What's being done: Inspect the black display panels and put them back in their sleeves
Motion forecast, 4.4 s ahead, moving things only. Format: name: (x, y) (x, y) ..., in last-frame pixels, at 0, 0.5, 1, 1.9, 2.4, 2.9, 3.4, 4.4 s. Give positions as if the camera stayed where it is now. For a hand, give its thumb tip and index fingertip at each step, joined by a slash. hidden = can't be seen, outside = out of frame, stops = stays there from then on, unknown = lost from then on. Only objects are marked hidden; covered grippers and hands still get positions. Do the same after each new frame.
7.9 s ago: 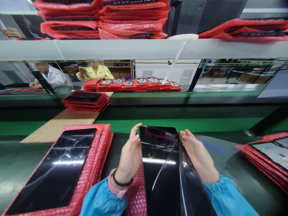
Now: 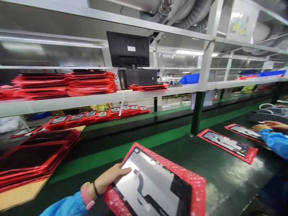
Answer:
black display panel: (151, 187) (104, 194) (107, 195) (104, 195) (105, 166) (103, 159) (104, 158) (106, 161)
blue pen: hidden (135, 186) (135, 186) (143, 182) (137, 167) (146, 169) (147, 163) (145, 160)
red bubble-wrap sleeve: (160, 185) (109, 192) (110, 191) (116, 190) (116, 190) hidden hidden hidden
left hand: (132, 167)/(134, 169) (100, 178)/(102, 179) (91, 177)/(83, 186) (92, 181)/(97, 176) (94, 149)/(97, 143) stops

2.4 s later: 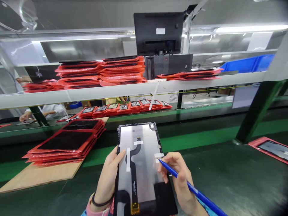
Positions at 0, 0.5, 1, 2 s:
black display panel: (141, 171) (139, 163) (141, 163) (141, 165)
blue pen: (191, 188) (202, 193) (206, 185) (193, 174)
right hand: (180, 171)/(164, 160) (161, 169)/(177, 184) (173, 166)/(182, 184) (160, 164)/(173, 169)

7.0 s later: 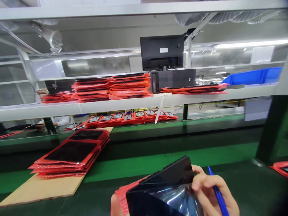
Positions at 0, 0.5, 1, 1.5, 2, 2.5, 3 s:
black display panel: (164, 193) (164, 193) (158, 192) (161, 193) (163, 192) (161, 198) (161, 199)
blue pen: (218, 194) (210, 185) (198, 181) (200, 185) (203, 184) (206, 186) (210, 184)
right hand: (196, 185)/(202, 188) (194, 183)/(200, 183) (182, 176)/(187, 177) (177, 172)/(186, 174) (181, 173)/(189, 176) (184, 172)/(191, 172) (184, 169)/(187, 162)

